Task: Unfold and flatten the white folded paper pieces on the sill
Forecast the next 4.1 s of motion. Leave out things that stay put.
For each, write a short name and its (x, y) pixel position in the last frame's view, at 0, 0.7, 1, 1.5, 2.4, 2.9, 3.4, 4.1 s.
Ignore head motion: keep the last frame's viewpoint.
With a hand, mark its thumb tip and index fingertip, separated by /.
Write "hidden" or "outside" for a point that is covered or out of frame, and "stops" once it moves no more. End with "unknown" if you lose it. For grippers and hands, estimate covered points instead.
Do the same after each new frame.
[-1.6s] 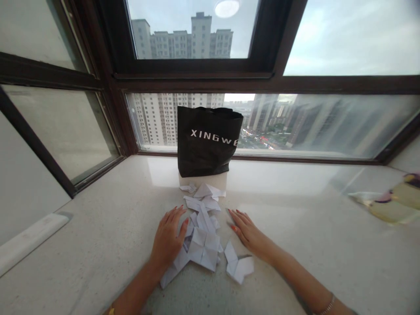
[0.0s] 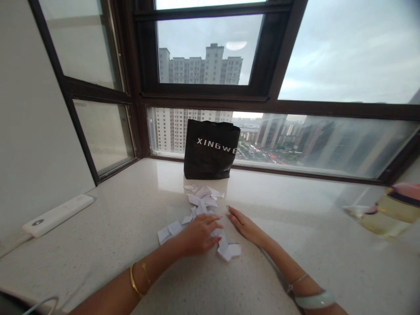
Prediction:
left hand: (219, 241)/(224, 231) (228, 256)/(239, 245) (227, 249)/(235, 241) (222, 241)/(226, 234) (215, 232)/(217, 226) (214, 234)/(216, 228) unknown

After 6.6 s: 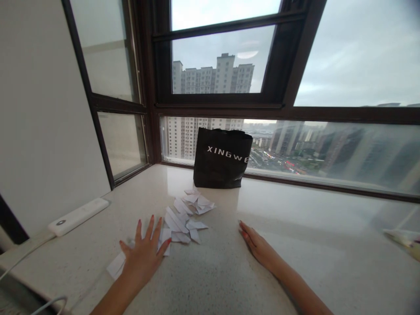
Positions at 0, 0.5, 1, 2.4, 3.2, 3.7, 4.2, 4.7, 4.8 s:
pile of white folded paper pieces: (177, 223) (188, 218) (183, 216) (177, 217) stops
left hand: (170, 238)/(165, 220) (199, 205)/(197, 195) (206, 208)/(203, 206) (203, 222)/(207, 222) (225, 245)/(227, 232) unknown

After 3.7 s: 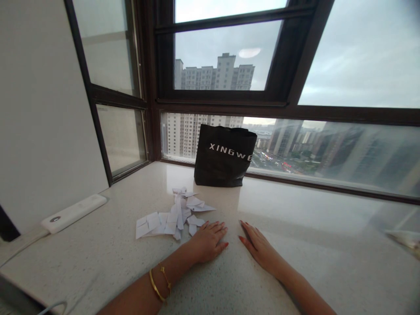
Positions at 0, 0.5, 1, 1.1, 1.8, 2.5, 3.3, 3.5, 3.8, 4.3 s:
pile of white folded paper pieces: (178, 215) (178, 215) (178, 215) (178, 215) (178, 215) (186, 213) (206, 229) (210, 229) (212, 231) (217, 230)

